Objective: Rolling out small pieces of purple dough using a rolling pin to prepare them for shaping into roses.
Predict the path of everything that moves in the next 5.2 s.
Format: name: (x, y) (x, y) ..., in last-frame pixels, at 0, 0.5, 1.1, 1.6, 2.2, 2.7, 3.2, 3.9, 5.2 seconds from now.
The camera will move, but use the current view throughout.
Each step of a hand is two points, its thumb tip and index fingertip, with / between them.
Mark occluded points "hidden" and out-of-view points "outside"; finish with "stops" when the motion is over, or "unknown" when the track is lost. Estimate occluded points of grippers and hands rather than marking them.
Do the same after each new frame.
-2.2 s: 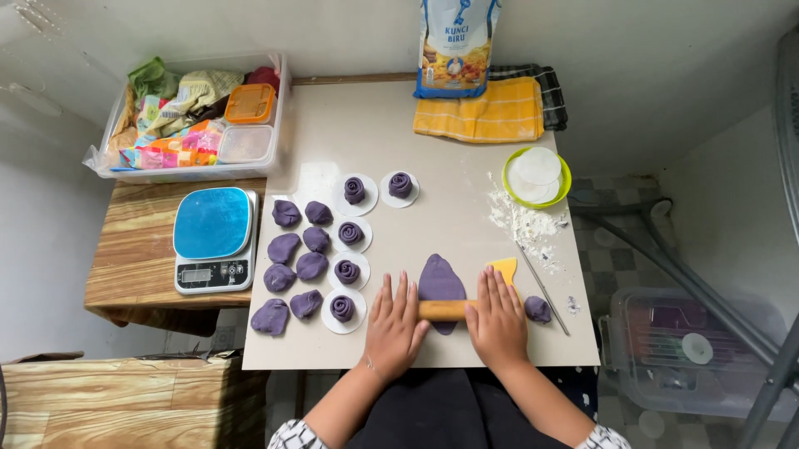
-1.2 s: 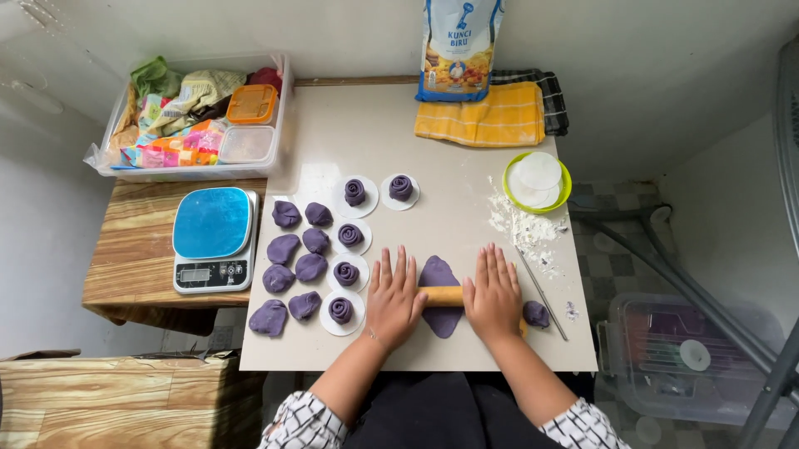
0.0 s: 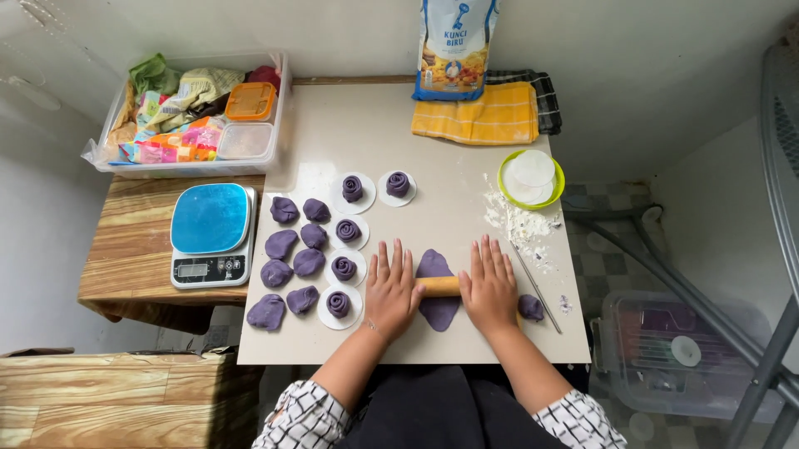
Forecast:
wooden rolling pin: (442, 287) (439, 289) (458, 228) stops
flattened purple dough piece: (437, 291) (434, 291) (434, 291) (434, 291) (434, 294) (435, 296) (436, 301) (440, 307) (436, 295)
left hand: (426, 285)/(409, 252) (428, 321)/(406, 283) (438, 340)/(442, 315) (435, 335)/(438, 314) (435, 334)/(439, 313) (433, 333)/(436, 316) (422, 301)/(411, 280) (423, 303)/(422, 299) (413, 296)/(408, 286)
right hand: (460, 274)/(473, 244) (470, 314)/(478, 291) (463, 259)/(480, 248) (428, 261)/(425, 242) (430, 251)/(427, 256) (425, 267)/(420, 264) (425, 284)/(420, 266) (447, 287)/(440, 290) (459, 281)/(457, 267)

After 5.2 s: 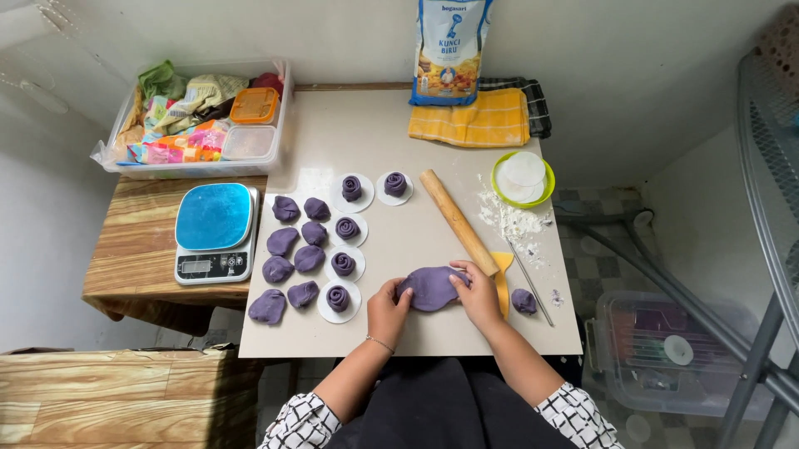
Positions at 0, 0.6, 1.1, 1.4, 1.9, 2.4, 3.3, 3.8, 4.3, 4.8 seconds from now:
left hand: (410, 290)/(405, 281) (406, 291)/(396, 276) (431, 309)/(424, 280) (429, 316)/(417, 284) (419, 313)/(407, 284) (405, 309)/(400, 288) (397, 311)/(391, 286) (402, 310)/(391, 282) (412, 315)/(411, 285) (426, 314)/(407, 283)
right hand: (454, 275)/(452, 263) (464, 280)/(468, 264) (432, 302)/(443, 273) (446, 288)/(457, 260) (500, 244)/(521, 224) (425, 319)/(439, 281) (409, 314)/(411, 274) (424, 305)/(451, 269) (415, 334)/(419, 291) (466, 254)/(475, 229)

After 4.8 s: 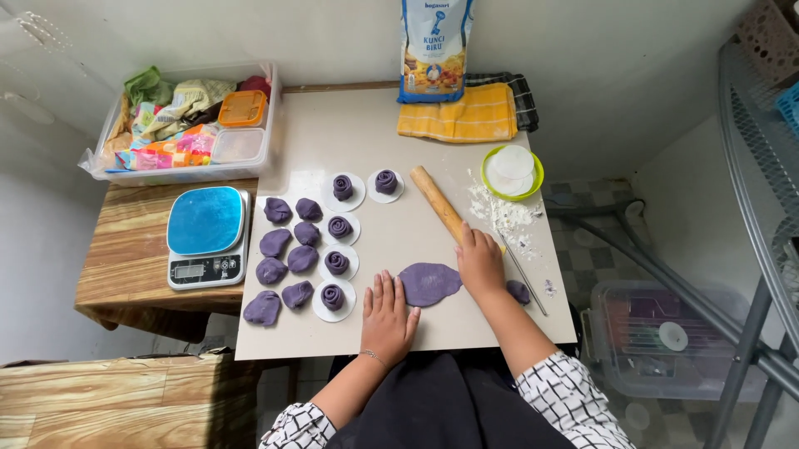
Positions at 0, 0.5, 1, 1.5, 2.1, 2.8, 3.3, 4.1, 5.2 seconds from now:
wooden rolling pin: (451, 220) (432, 264) (432, 285) (431, 280) (429, 265) (430, 272) (431, 279) (430, 271) (431, 286)
yellow plastic dough scraper: (492, 273) (492, 273) (492, 273) (493, 264) (493, 260) (493, 256) stops
left hand: (420, 309)/(400, 279) (411, 314)/(391, 281) (412, 271)/(394, 246) (411, 263)/(395, 241) (408, 235)/(388, 216) (410, 255)/(392, 230) (411, 274)/(393, 247) (411, 257)/(393, 233) (411, 296)/(393, 265)
right hand: (457, 249)/(466, 224) (471, 281)/(457, 261) (446, 267)/(454, 242) (447, 260)/(457, 233) (445, 233)/(458, 205) (446, 246)/(458, 219) (445, 268)/(455, 237) (445, 250)/(456, 223) (450, 289)/(456, 259)

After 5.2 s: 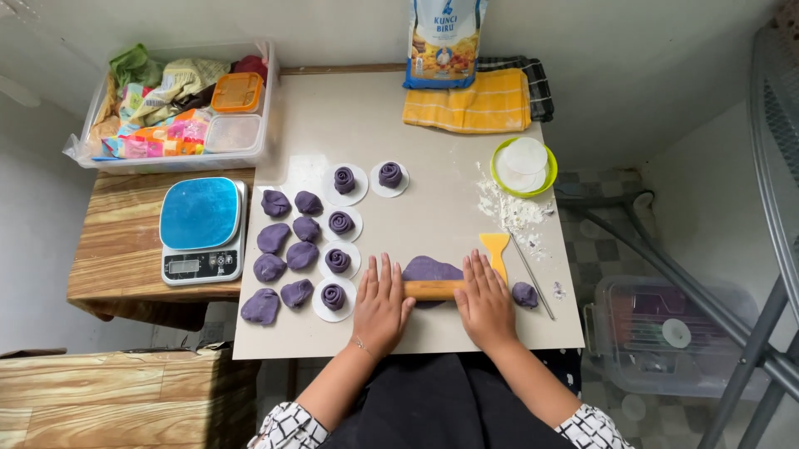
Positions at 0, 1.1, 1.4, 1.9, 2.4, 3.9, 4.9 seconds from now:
left hand: (416, 298)/(398, 265) (411, 266)/(395, 242) (412, 303)/(399, 272) (414, 294)/(398, 262) (414, 309)/(401, 273) (410, 303)/(402, 270) (411, 321)/(400, 283)
right hand: (457, 292)/(464, 261) (467, 260)/(477, 233) (467, 292)/(476, 263) (467, 277)/(477, 248) (467, 286)/(478, 259) (466, 274)/(475, 246) (463, 290)/(477, 259)

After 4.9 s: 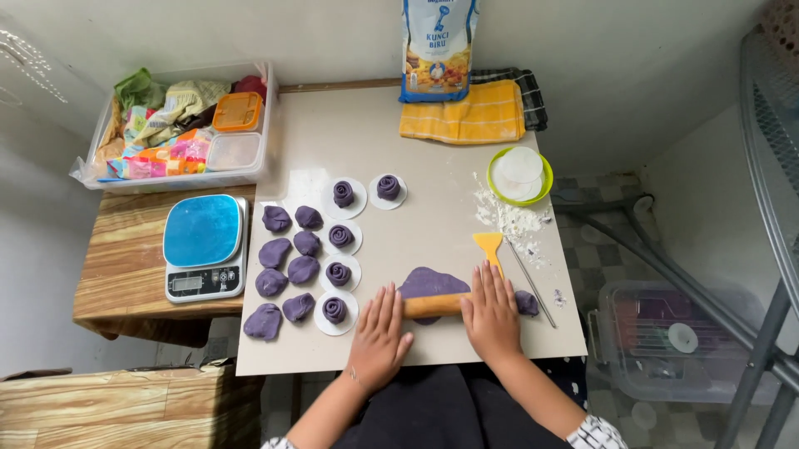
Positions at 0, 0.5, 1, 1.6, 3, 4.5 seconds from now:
wooden rolling pin: (441, 304) (436, 276) (436, 289) (434, 293) (436, 295) (436, 307)
left hand: (412, 333)/(400, 296) (410, 267)/(399, 247) (413, 298)/(398, 264) (413, 311)/(398, 275) (412, 313)/(393, 279) (410, 299)/(400, 271)
right hand: (462, 300)/(475, 269) (457, 247)/(471, 221) (459, 271)/(470, 245) (459, 281)/(467, 253) (456, 290)/(466, 260) (459, 289)/(464, 260)

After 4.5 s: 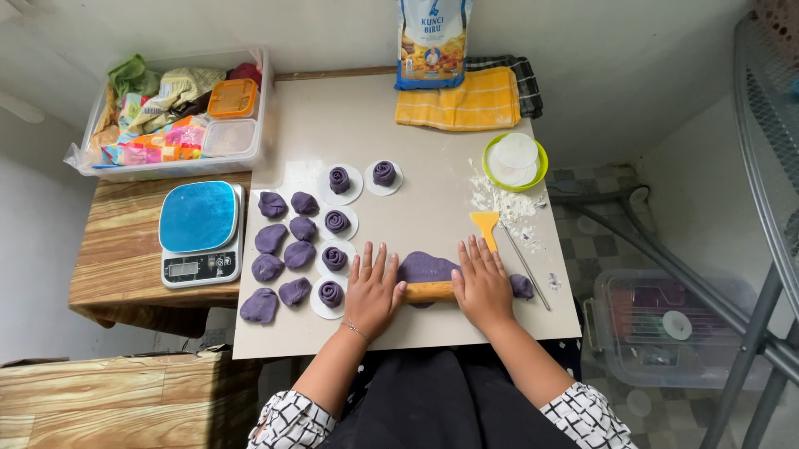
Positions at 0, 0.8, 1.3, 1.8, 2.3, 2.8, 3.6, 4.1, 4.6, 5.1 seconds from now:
wooden rolling pin: (432, 292) (433, 297) (433, 297) (432, 288) (433, 301) (435, 288) (432, 286) (427, 267) (430, 286) (426, 257)
left hand: (406, 283)/(396, 256) (408, 295)/(393, 265) (407, 296)/(392, 264) (404, 278)/(389, 251) (408, 307)/(393, 275) (407, 279)/(391, 256) (400, 282)/(382, 254) (406, 254)/(384, 227) (410, 301)/(391, 266) (405, 238)/(387, 215)
right hand: (454, 274)/(460, 245) (456, 288)/(460, 257) (458, 287)/(464, 257) (455, 268)/(464, 241) (458, 296)/(469, 262) (455, 267)/(464, 237) (453, 286)/(462, 256) (448, 243)/(457, 216) (453, 287)/(461, 257) (445, 226)/(459, 200)

